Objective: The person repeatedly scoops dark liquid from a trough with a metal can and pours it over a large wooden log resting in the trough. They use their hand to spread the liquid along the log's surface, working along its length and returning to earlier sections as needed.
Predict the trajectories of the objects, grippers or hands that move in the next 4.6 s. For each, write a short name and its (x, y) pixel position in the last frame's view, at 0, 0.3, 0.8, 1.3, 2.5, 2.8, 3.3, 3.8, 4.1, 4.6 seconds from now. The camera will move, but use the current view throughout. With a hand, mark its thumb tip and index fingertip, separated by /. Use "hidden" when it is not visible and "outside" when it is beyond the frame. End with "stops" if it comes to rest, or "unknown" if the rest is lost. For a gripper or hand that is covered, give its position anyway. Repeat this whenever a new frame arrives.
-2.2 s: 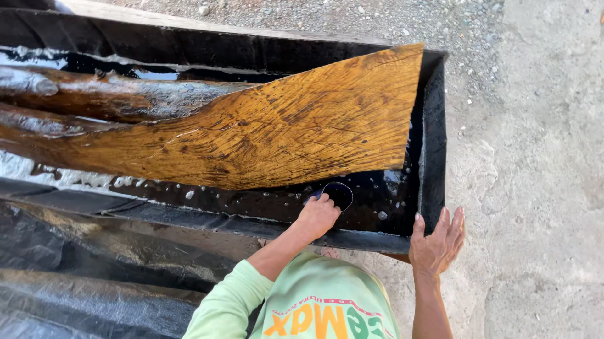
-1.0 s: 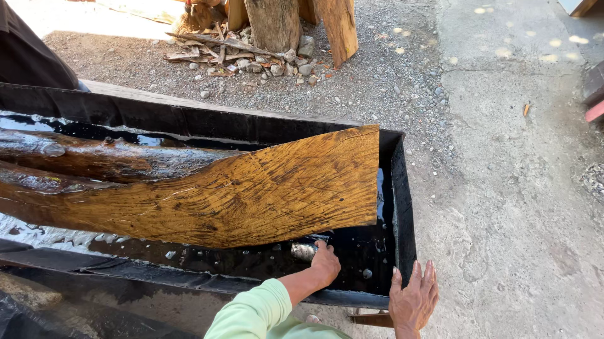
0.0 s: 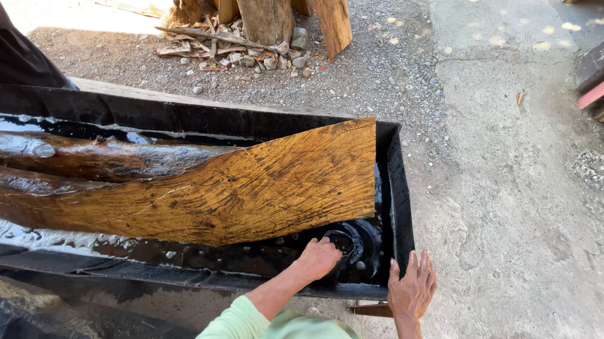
dark blue metal can: (337, 247) (347, 248) (354, 181) (380, 172) (392, 141) (391, 141) (390, 139) (387, 136) (379, 136) (362, 138)
long curved golden-brown wooden slab: (195, 202) (195, 202) (195, 202) (195, 202) (192, 207) (193, 207) (193, 206) (192, 206) (191, 208) (182, 212)
left hand: (333, 260)/(333, 260) (340, 255)/(345, 251) (373, 202)/(369, 198) (269, 158)/(253, 140) (251, 149)/(251, 147) (252, 149)/(252, 147) (251, 149)/(250, 147) stops
right hand: (393, 263)/(414, 254) (368, 260)/(388, 240) (332, 215)/(369, 191) (362, 194)/(405, 158) (382, 163)/(407, 121) (380, 161)/(405, 121) (379, 161)/(406, 118) (377, 158)/(402, 115) (369, 156)/(394, 111) (354, 160)/(376, 113)

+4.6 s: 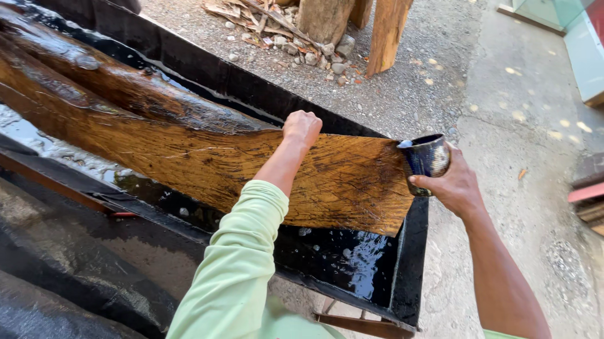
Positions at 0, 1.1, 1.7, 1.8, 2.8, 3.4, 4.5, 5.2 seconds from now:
dark blue metal can: (426, 163) (396, 157) (388, 156) (384, 154) (364, 149) (380, 156) (423, 169) (419, 165)
left hand: (308, 131)/(307, 130) (306, 131)/(306, 131) (306, 130)/(306, 130) (307, 130)/(306, 130) (306, 129)/(307, 129) (304, 131)/(305, 130) (307, 144)/(302, 133) (305, 144)/(300, 133)
right hand: (413, 180)/(446, 145) (384, 178)/(416, 137) (377, 176)/(406, 132) (375, 176)/(402, 133) (358, 169)/(381, 127) (372, 177)/(398, 134) (413, 189)/(445, 149) (410, 184)/(441, 144)

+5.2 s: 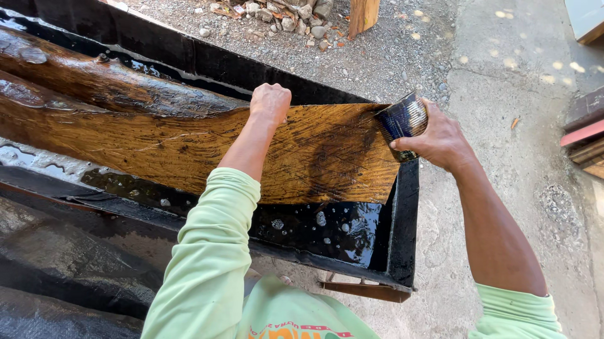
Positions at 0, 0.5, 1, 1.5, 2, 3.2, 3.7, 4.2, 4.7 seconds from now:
dark blue metal can: (404, 125) (433, 130) (446, 133) (448, 127) (445, 122) (396, 195) (349, 232) (337, 238) (325, 234)
long curved golden-brown wooden slab: (193, 153) (195, 154) (195, 154) (192, 155) (191, 153) (215, 153) stops
right hand: (395, 147)/(426, 99) (423, 153)/(457, 108) (440, 155)/(463, 115) (442, 146)/(459, 110) (439, 143)/(460, 104) (392, 222)/(416, 180) (350, 255)/(362, 216) (344, 258)/(343, 221) (333, 253)/(332, 218)

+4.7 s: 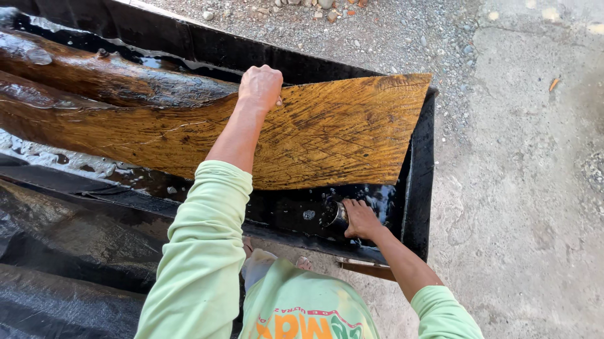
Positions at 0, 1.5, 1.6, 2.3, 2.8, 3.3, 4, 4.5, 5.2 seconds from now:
dark blue metal can: (335, 216) (292, 117) (290, 117) (277, 115) (264, 116) (248, 119) (226, 120) (210, 122) (209, 126)
long curved golden-brown wooden slab: (212, 141) (196, 145) (192, 144) (197, 147) (189, 146) (183, 147) (177, 145) stops
left hand: (280, 99)/(269, 88) (263, 81)/(257, 92) (254, 67)/(250, 89) (237, 59)/(244, 91) (229, 61)/(232, 93) (207, 68)/(215, 100) (201, 71)/(206, 103) (186, 65)/(200, 101) (188, 64)/(202, 101)
right hand: (344, 235)/(341, 199) (282, 139)/(312, 102) (280, 137)/(310, 103) (268, 136)/(296, 103) (257, 136)/(282, 100) (243, 139)/(268, 102) (219, 140)/(246, 104) (202, 142)/(232, 107) (201, 145)/(230, 110)

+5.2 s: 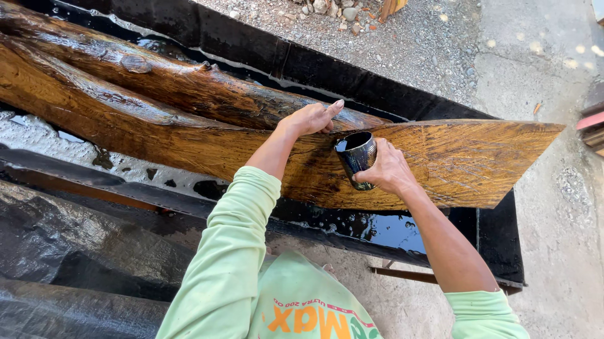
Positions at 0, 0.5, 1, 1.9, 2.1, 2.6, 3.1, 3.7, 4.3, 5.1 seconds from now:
dark blue metal can: (357, 159) (357, 159) (391, 172) (345, 181) (366, 187) (435, 231) (409, 232) (421, 226) (435, 231) (350, 195)
long curved golden-brown wooden slab: (264, 166) (263, 166) (264, 164) (293, 163) stops
left hand: (343, 100)/(330, 129) (343, 102)/(329, 130) (344, 106)/(329, 133) (358, 202)/(348, 199) (375, 212)/(368, 210) (423, 239)/(422, 237) (428, 235)/(421, 233) (435, 236)/(429, 235) (439, 238)/(430, 237) (345, 204)/(344, 199)
right hand: (355, 178)/(375, 145) (356, 178)/(375, 143) (387, 189)/(408, 154) (340, 204)/(366, 184) (356, 213)/(387, 194) (478, 299)/(501, 302) (481, 329)/(494, 334) (472, 331)/(484, 338) (471, 320)/(485, 324) (430, 221)/(446, 206)

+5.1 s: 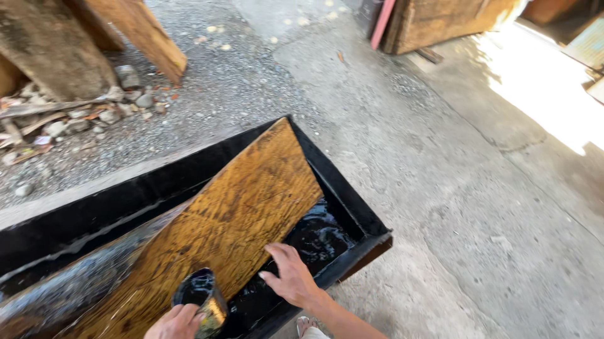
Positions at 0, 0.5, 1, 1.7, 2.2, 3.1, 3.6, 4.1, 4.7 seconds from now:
dark blue metal can: (201, 300) outside (90, 338) hidden hidden outside outside outside outside
long curved golden-brown wooden slab: (165, 278) (165, 278) (175, 287) (175, 284) (173, 282) (174, 290) (156, 309) (169, 297) (154, 310)
left hand: (202, 315)/(198, 310) outside (96, 338)/outside (128, 303)/(113, 310) unknown
right hand: (264, 275)/(268, 246) (180, 261)/(147, 224) (153, 273)/(120, 273) (142, 271)/(106, 283) (133, 273)/(98, 281) (164, 269)/(128, 266) (170, 273)/(129, 268) (175, 276)/(131, 267) (167, 271)/(131, 268)

